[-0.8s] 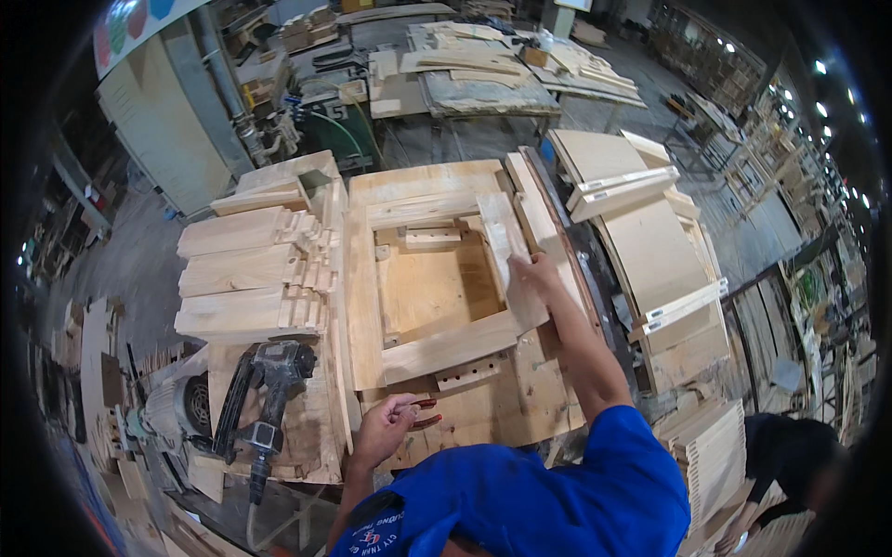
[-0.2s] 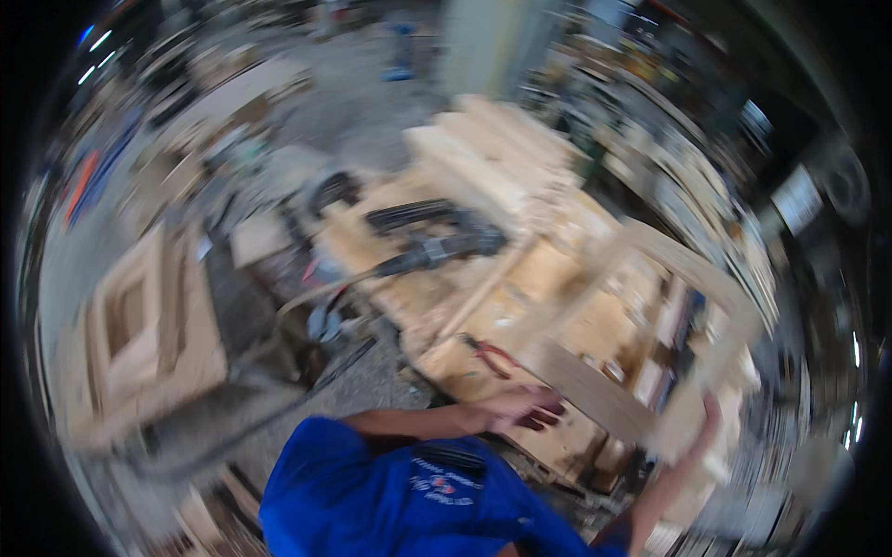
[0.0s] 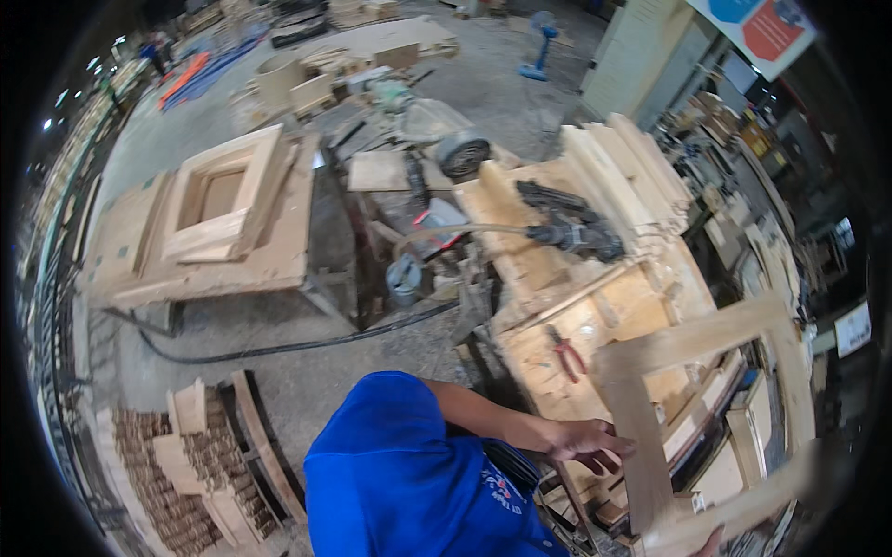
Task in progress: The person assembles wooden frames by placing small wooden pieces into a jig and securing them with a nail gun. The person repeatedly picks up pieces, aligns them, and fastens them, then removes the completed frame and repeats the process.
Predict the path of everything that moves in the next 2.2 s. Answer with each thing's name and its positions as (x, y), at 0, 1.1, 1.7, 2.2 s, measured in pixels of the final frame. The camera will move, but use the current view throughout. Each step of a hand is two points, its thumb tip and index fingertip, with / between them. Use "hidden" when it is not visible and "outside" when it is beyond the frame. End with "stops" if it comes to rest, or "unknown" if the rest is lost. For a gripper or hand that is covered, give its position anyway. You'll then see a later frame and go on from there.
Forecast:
rectangular wooden frame: (711, 418) (243, 193) (220, 188) (221, 195)
left hand: (634, 441)/(633, 448) (190, 311)/(203, 307) (216, 432)/(221, 442) (242, 344)/(243, 350)
right hand: (718, 508)/(713, 492) (262, 239)/(268, 221) (206, 226)/(206, 228) (307, 378)/(319, 381)

